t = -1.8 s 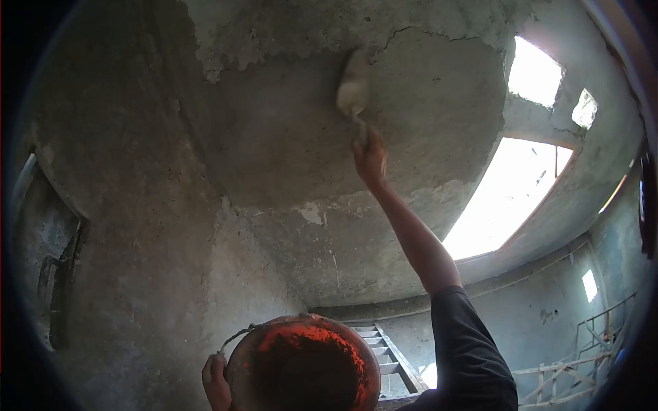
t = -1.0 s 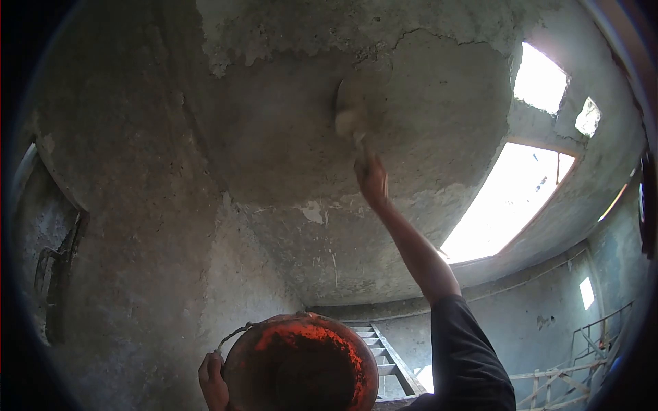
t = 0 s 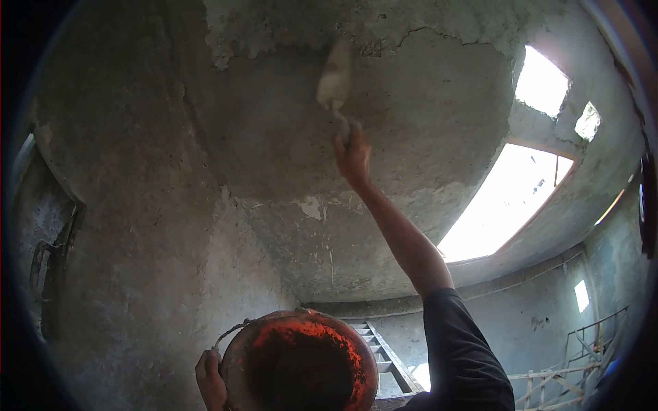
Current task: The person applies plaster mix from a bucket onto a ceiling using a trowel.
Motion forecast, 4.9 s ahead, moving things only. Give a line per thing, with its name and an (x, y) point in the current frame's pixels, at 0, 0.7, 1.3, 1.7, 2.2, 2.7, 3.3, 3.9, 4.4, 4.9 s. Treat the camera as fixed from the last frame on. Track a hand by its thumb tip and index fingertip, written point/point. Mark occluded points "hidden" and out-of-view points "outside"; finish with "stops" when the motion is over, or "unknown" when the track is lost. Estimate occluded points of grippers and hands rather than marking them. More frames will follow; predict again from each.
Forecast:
pointed metal trowel: (333, 89) (305, 105) (314, 122) (350, 114) (360, 86) (342, 131) (330, 82) (357, 82) (370, 111) (309, 98)
right hand: (335, 135)/(347, 120) (307, 148)/(318, 134) (313, 160)/(322, 157) (332, 147)/(343, 145) (354, 126)/(368, 116) (348, 170)/(357, 156) (327, 115)/(337, 112) (353, 116)/(364, 110) (364, 144)/(372, 141) (319, 136)/(327, 126)

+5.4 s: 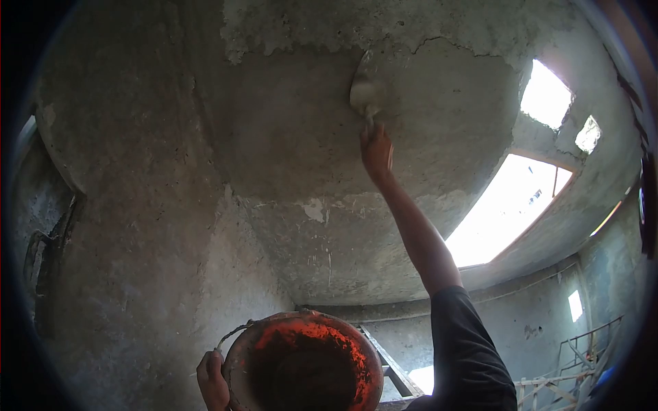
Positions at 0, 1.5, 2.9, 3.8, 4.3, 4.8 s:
pointed metal trowel: (366, 97) (314, 91) (315, 95) (336, 100) (364, 103) (387, 76)
right hand: (364, 130)/(373, 125) (322, 125)/(331, 117) (325, 130)/(333, 122) (352, 132)/(359, 120) (362, 138)/(372, 130) (385, 108)/(395, 107)

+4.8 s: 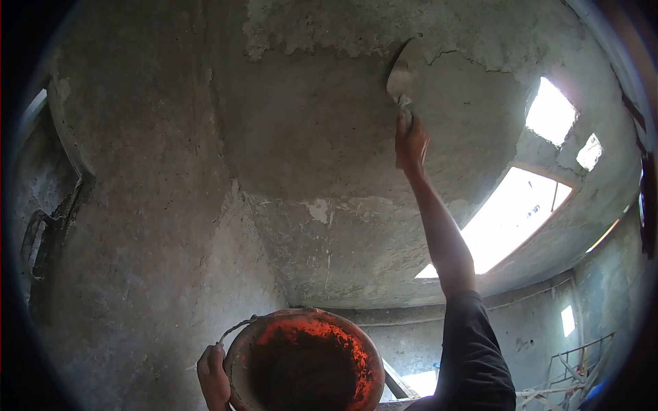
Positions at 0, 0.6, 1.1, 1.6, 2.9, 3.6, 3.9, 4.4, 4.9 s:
pointed metal trowel: (403, 84) (392, 98) (394, 96) (395, 248) (394, 383) (378, 386) (363, 406) (396, 352) (437, 111)
orange plaster bucket: (305, 367) (305, 367) (305, 369) (304, 376) (334, 404) (328, 405) (331, 405) (322, 390) (305, 379)
left hand: (214, 348)/(220, 361) (214, 346)/(220, 359) (214, 346)/(219, 360) (214, 347)/(220, 357) (302, 364)/(292, 359) (312, 359)/(302, 355) (317, 359)/(307, 361) (230, 360)/(229, 353) (214, 359)/(217, 362)
right hand: (399, 116)/(408, 115) (392, 130)/(401, 127) (393, 131)/(402, 129) (398, 277)/(401, 276) (438, 382)/(431, 374) (424, 386)/(416, 380) (406, 405)/(391, 399) (440, 380)/(421, 365) (427, 156)/(443, 142)

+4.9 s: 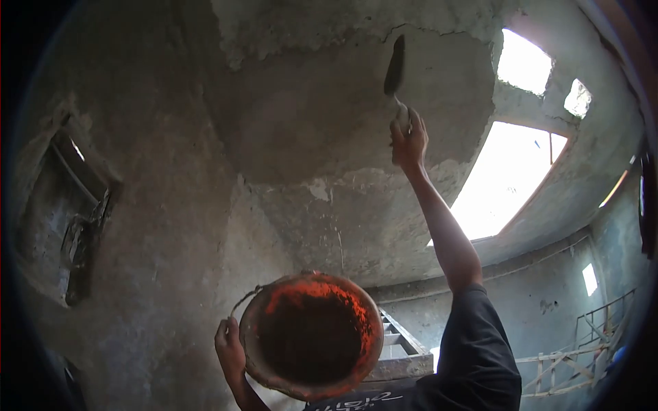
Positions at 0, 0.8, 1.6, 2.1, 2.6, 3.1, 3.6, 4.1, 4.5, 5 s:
pointed metal trowel: (394, 80) (339, 102) (320, 81) (303, 81) (358, 71) (354, 64) (322, 101) (371, 68) (368, 77) (306, 103)
right hand: (392, 120)/(406, 106) (352, 135)/(359, 120) (332, 114)/(340, 100) (325, 108)/(331, 93) (352, 103)/(363, 95) (354, 102)/(364, 90) (346, 130)/(351, 116) (366, 99)/(379, 91) (365, 109)/(377, 102) (326, 132)/(331, 118)

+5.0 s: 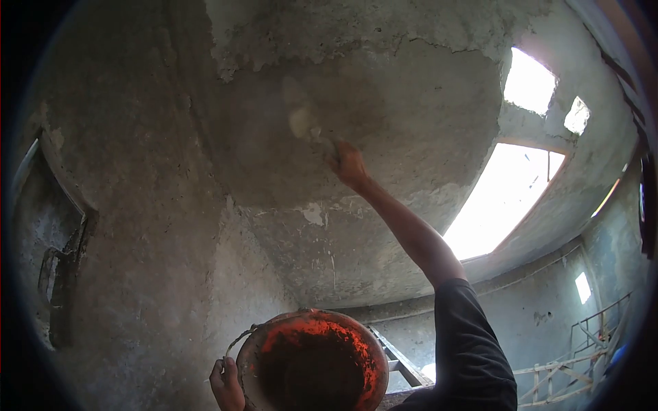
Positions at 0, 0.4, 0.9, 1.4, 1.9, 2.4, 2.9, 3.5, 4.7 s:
pointed metal trowel: (304, 122) (389, 53) (381, 182) (421, 315) (416, 362) (395, 360) (389, 376) (383, 387) (381, 334)
orange plaster bucket: (311, 368) (313, 368) (313, 369) (330, 376) (357, 389) (354, 393) (359, 395) (370, 394) (323, 380)
left hand: (231, 360)/(223, 357) (229, 361)/(227, 360) (233, 359)/(225, 360) (245, 355)/(229, 347) (308, 350)/(299, 351) (326, 353)/(313, 347) (342, 355)/(322, 343) (349, 356)/(330, 351) (243, 359)/(246, 361)
right hand: (325, 155)/(332, 140) (390, 87)/(401, 81) (388, 211)/(394, 206) (447, 346)/(435, 341) (461, 363)/(454, 350) (437, 356)/(425, 346) (432, 372)/(417, 366) (422, 385)/(411, 379) (422, 367)/(412, 348)

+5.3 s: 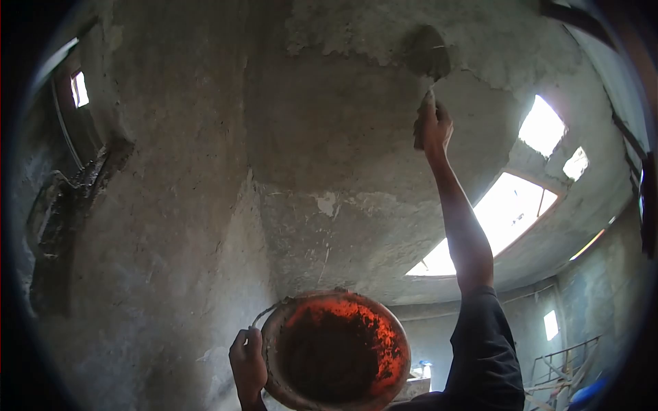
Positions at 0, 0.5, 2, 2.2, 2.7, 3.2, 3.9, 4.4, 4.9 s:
pointed metal trowel: (429, 64) (389, 74) (372, 80) (350, 111) (387, 73) (388, 76) (395, 80) (360, 98) (335, 104)
right hand: (425, 104)/(427, 104) (388, 119)/(398, 98) (389, 118)/(391, 97) (378, 143)/(378, 121) (399, 113)/(404, 93) (398, 116)/(402, 98) (397, 119)/(407, 101) (375, 142)/(380, 120) (353, 141)/(357, 121)

